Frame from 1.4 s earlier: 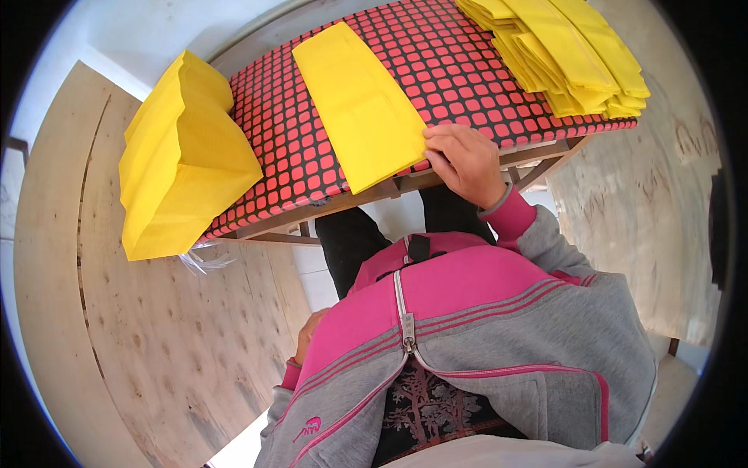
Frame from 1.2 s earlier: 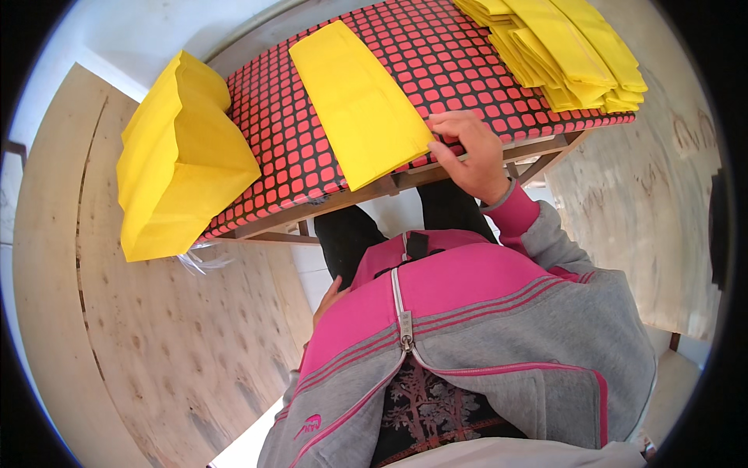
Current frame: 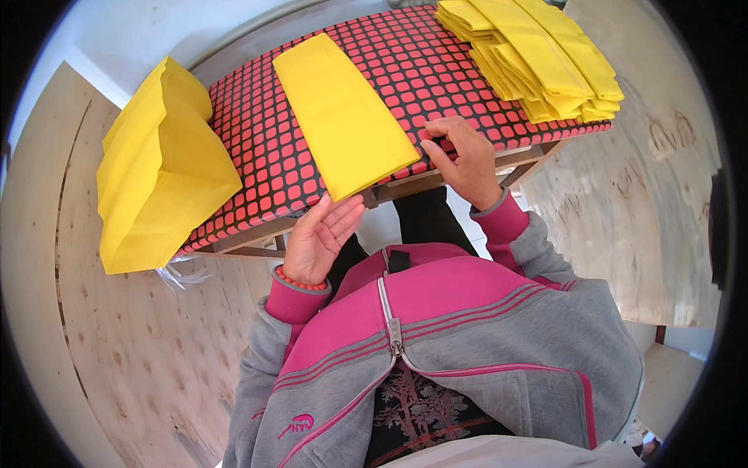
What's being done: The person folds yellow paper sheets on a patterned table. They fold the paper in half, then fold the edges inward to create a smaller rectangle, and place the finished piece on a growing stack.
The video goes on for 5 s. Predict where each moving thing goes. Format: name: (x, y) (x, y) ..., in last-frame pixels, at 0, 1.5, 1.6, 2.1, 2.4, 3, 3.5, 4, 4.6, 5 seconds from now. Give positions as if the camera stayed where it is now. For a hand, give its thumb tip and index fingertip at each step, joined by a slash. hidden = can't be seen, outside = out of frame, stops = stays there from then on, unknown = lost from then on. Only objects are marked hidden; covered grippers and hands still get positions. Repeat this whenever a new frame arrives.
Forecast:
folded yellow paper: (341, 113) (373, 147) (373, 146) (399, 173) (406, 171) (475, 159) (522, 51) (509, 2) (505, 13) (514, 7)
left hand: (320, 196)/(344, 191) (424, 223)/(431, 244) (433, 218)/(439, 242) (371, 174)/(393, 171) (376, 177)/(388, 173) (300, 180)/(330, 157) (379, 40)/(390, 34) outside outside/(447, 7) (414, 29)/(412, 27)
right hand: (428, 143)/(432, 130) (433, 199)/(420, 194) (432, 197)/(425, 187) (471, 231)/(462, 189) (474, 214)/(467, 180) (551, 184)/(539, 153) (614, 62)/(599, 43) (573, 10)/(571, 11) (570, 31)/(572, 29) (575, 7)/(576, 10)

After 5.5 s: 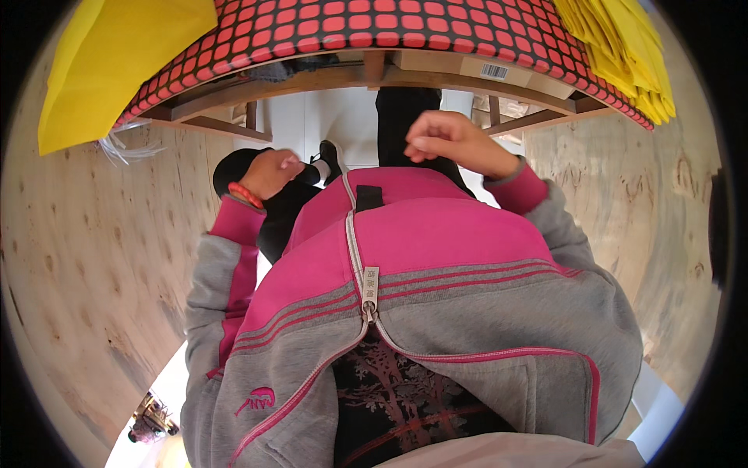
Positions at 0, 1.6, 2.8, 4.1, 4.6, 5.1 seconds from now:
left hand: (303, 170)/(301, 168) (318, 162)/(315, 155) (324, 161)/(322, 155) (305, 162)/(313, 152) (285, 160)/(292, 152) (179, 217)/(180, 207)
right hand: (415, 144)/(413, 144) (287, 58)/(289, 35) (278, 54)/(285, 29) outside outside outside

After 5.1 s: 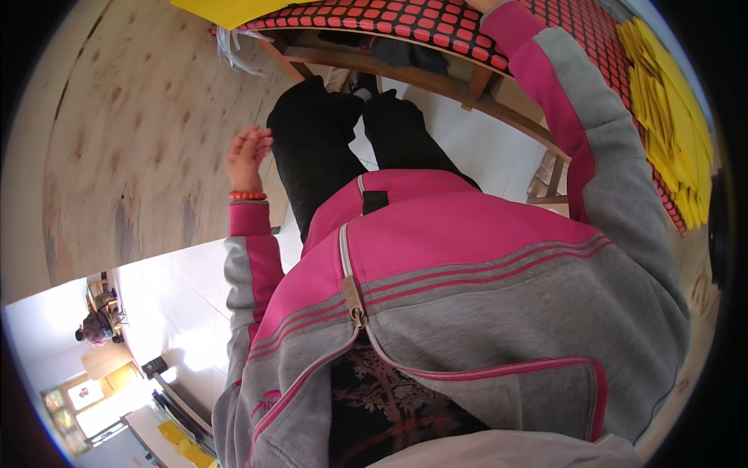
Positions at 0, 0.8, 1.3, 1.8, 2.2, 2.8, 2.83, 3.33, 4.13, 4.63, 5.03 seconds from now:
bunch of thin yellow paper sheets: (228, 7) (228, 7) (228, 7) outside outside outside outside outside outside outside outside
left hand: (252, 132)/(257, 126) (223, 30)/(224, 26) outside outside outside outside outside outside outside outside outside
right hand: outside outside outside outside outside outside outside outside (392, 114)/(399, 113) (414, 55)/(423, 43) (439, 51)/(423, 42)

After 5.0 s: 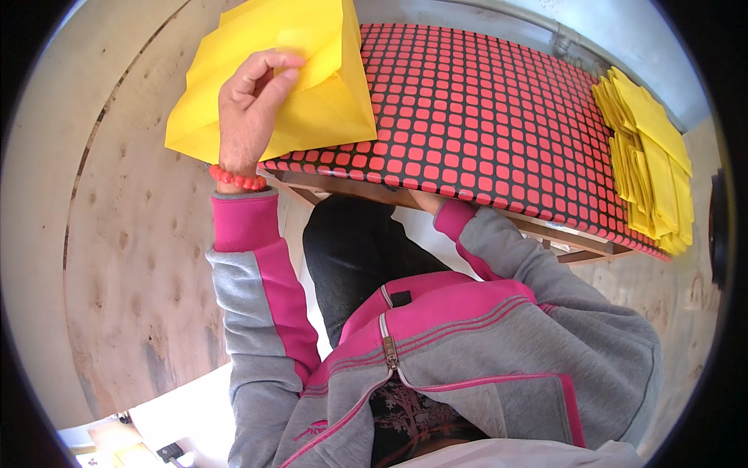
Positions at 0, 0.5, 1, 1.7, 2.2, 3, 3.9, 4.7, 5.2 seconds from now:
bunch of thin yellow paper sheets: (278, 41) (269, 42) (264, 45) (269, 49) (267, 50) (266, 48) (272, 47) stops
left hand: (289, 71)/(294, 69) (292, 71)/(302, 70) (288, 67)/(303, 68) (284, 81)/(299, 75) (291, 86)/(294, 80) (280, 68)/(276, 69) (286, 76)/(279, 75) (289, 82)/(287, 79) (274, 69)/(268, 69)
right hand: (431, 162)/(414, 153) (402, 182)/(405, 166) (399, 153)/(417, 139) (342, 73)/(333, 65) (332, 62)/(328, 59) (335, 67)/(337, 59) (356, 50)/(354, 36) (339, 62)/(340, 52) (338, 68)/(336, 61)

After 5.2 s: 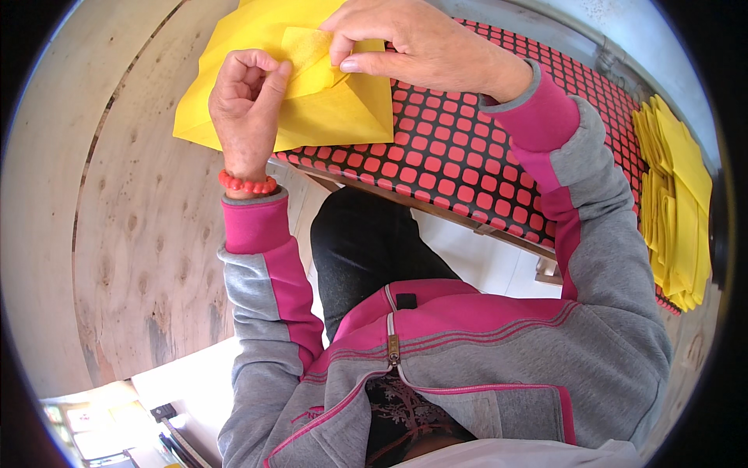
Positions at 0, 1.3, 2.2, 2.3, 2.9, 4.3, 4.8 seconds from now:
bunch of thin yellow paper sheets: (283, 40) (284, 41) (277, 43) (277, 43) (274, 44) (286, 131) (289, 94)
left hand: (282, 63)/(275, 63) (299, 92)/(299, 77) (303, 83)/(294, 82) (303, 83)/(295, 83) (313, 83)/(301, 73) (276, 50)/(279, 58) unknown
right hand: (348, 69)/(347, 59) (349, 64)/(353, 57) (349, 57)/(355, 40) (347, 58)/(353, 40) (339, 60)/(344, 45) (410, 298)/(407, 285) (427, 198)/(430, 191)

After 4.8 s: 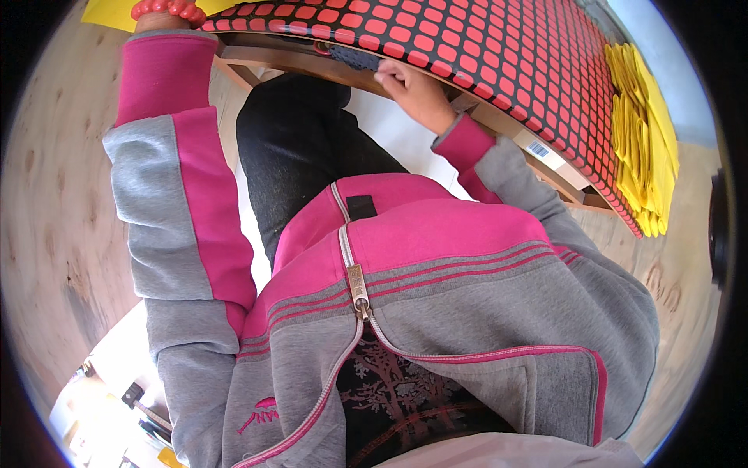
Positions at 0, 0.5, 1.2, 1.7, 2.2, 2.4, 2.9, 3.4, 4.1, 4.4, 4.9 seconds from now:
right hand: (377, 79)/(380, 74) (378, 54)/(382, 41) (401, 185)/(404, 166) outside outside outside outside outside outside outside outside

